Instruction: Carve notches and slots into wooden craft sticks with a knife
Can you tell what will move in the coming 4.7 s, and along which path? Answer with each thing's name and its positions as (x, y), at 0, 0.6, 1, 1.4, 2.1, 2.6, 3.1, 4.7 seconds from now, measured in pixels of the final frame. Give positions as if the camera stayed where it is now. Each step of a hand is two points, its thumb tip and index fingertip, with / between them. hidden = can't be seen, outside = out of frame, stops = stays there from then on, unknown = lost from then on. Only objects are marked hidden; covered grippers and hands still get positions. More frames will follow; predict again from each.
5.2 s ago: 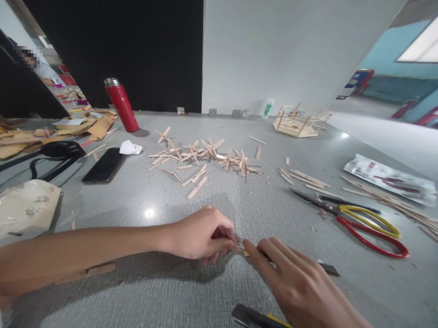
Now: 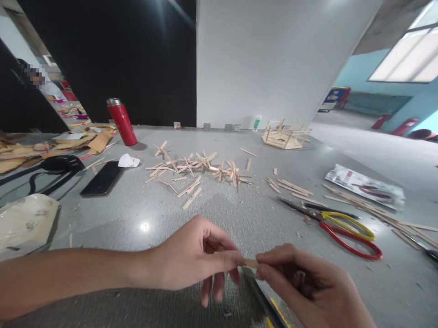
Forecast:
flat wooden craft stick: (250, 263) (238, 249) (235, 245) (230, 245) (230, 245) (231, 245) (229, 243) (244, 273)
slim yellow and black utility knife: (300, 278) (293, 256) (268, 248) (266, 256) (267, 259) (266, 258) (266, 258) (291, 297)
left hand: (253, 268)/(245, 278) (245, 262)/(249, 252) (229, 238)/(219, 258) (226, 242)/(209, 258) (224, 245)/(208, 256) (224, 246)/(207, 255) (229, 238)/(214, 256) (253, 269)/(246, 265)
right hand: (254, 259)/(256, 267) (261, 254)/(260, 258) (271, 252)/(250, 240) (263, 265)/(238, 245) (271, 271)/(242, 247) (267, 271)/(242, 249) (263, 267)/(238, 244) (261, 276)/(266, 241)

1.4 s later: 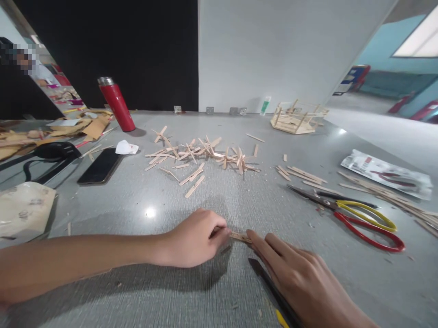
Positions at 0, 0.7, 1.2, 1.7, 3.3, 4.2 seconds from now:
flat wooden craft stick: (238, 237) (238, 237) (238, 237) (237, 235) (258, 273) (261, 283)
slim yellow and black utility knife: (277, 249) (279, 252) (278, 251) (278, 251) (319, 305) (313, 310)
left hand: (233, 233)/(215, 250) (231, 237)/(214, 248) (231, 237)/(213, 247) (237, 229)/(220, 248) (271, 270)/(260, 263) (275, 279)/(261, 275)
right hand: (274, 258)/(246, 237) (284, 265)/(251, 239) (278, 264)/(250, 240) (274, 260)/(246, 235) (278, 276)/(286, 237) (279, 278)/(282, 228)

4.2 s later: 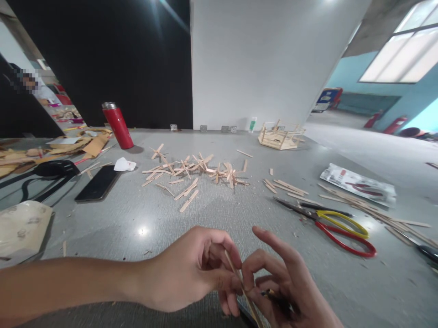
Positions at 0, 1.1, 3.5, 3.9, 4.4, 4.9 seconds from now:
flat wooden craft stick: (242, 284) (239, 270) (245, 271) (231, 256) (227, 245) (225, 246)
slim yellow and black utility knife: (282, 303) (283, 318) (288, 311) (274, 248) (261, 259) (259, 261)
left hand: (252, 279)/(242, 278) (253, 276)/(241, 267) (244, 270)/(232, 272) (228, 242)/(214, 259) (228, 238)/(214, 252) (224, 240)/(209, 251)
right hand: (259, 281)/(257, 234) (265, 286)/(280, 238) (274, 269)/(268, 276) (262, 257)/(250, 254) (267, 271)/(237, 246) (263, 271)/(233, 248)

